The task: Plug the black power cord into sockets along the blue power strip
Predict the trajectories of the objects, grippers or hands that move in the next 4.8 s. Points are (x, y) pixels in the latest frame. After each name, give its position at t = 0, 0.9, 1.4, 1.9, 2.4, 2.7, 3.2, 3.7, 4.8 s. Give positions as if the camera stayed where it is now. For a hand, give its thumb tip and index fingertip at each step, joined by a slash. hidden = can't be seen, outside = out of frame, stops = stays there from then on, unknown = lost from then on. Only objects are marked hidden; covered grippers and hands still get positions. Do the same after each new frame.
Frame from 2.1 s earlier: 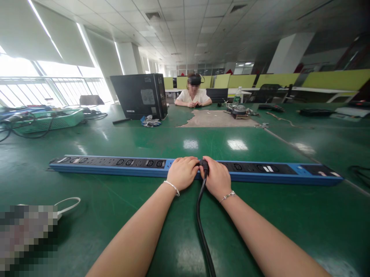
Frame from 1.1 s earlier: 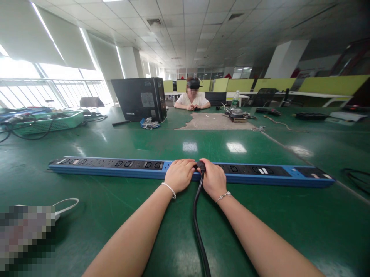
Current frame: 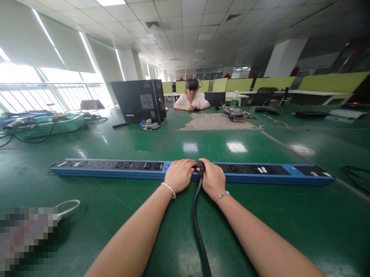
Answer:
black power cord with plug: (195, 208) (254, 204) (264, 205) (262, 205) (257, 204) stops
right hand: (200, 167)/(199, 162) (244, 158)/(239, 157) (247, 160)/(242, 160) (246, 161)/(241, 161) (245, 163)/(240, 161) (245, 164)/(240, 162) (245, 168)/(240, 160) (245, 168)/(241, 160) (244, 167)/(246, 159)

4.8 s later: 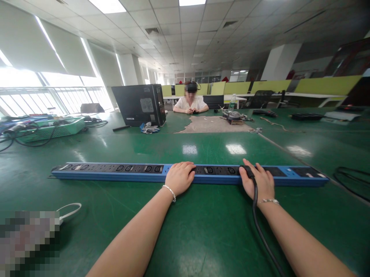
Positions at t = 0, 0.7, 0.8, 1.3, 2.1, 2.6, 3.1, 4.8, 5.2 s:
black power cord with plug: (254, 208) (255, 209) (254, 207) (255, 206) (256, 208) (302, 216) (317, 223) hidden (303, 220)
right hand: (241, 170)/(243, 161) (241, 169)/(241, 163) (241, 169)/(241, 163) (242, 168)/(240, 163) (242, 167)/(240, 164) (273, 157)/(261, 155) (287, 160)/(267, 155) unknown

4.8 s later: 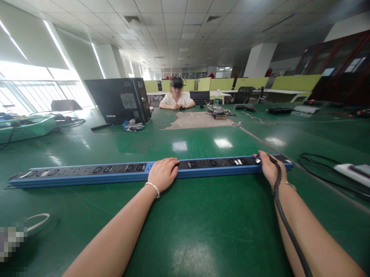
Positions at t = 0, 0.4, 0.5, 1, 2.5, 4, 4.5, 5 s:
black power cord with plug: hidden (274, 201) (274, 200) (271, 198) (269, 196) (271, 196) (280, 195) (290, 199)

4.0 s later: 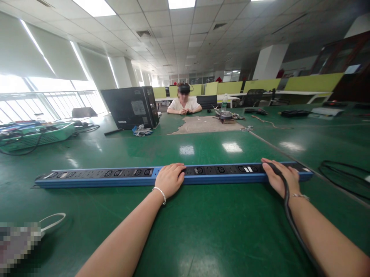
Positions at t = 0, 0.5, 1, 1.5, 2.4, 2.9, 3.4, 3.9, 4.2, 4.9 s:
black power cord with plug: (287, 208) (297, 208) (310, 213) (307, 213) (300, 208) (301, 210) (301, 211) (292, 209) (290, 208) (286, 215)
right hand: (265, 164)/(262, 160) (280, 159)/(273, 155) (285, 160)/(283, 156) (277, 161)/(273, 161) (276, 164)/(275, 160) unknown

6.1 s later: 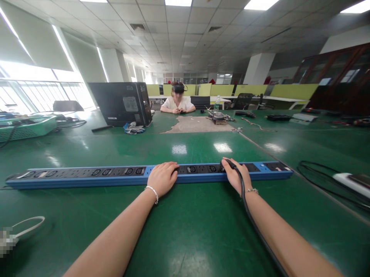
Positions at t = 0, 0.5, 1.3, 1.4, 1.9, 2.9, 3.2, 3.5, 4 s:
black power cord with plug: (245, 205) (236, 205) stops

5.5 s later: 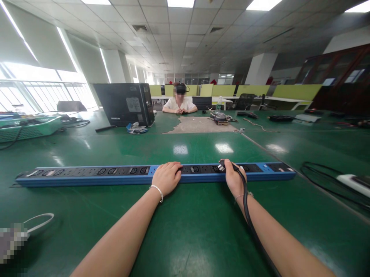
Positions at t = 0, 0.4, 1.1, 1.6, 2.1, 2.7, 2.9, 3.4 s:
black power cord with plug: (246, 206) (212, 208) (189, 207) (187, 208) (184, 210) stops
left hand: (180, 171)/(182, 167) (177, 170)/(180, 164) (177, 171)/(181, 162) (177, 171)/(182, 159) (178, 171)/(185, 159) (184, 177)/(190, 165) (185, 173)/(190, 165) (185, 172)/(190, 166)
right hand: (227, 160)/(220, 163) (193, 161)/(190, 167) (183, 162)/(184, 163) (185, 164)/(188, 161) (183, 169)/(187, 162) (191, 174)/(187, 164) stops

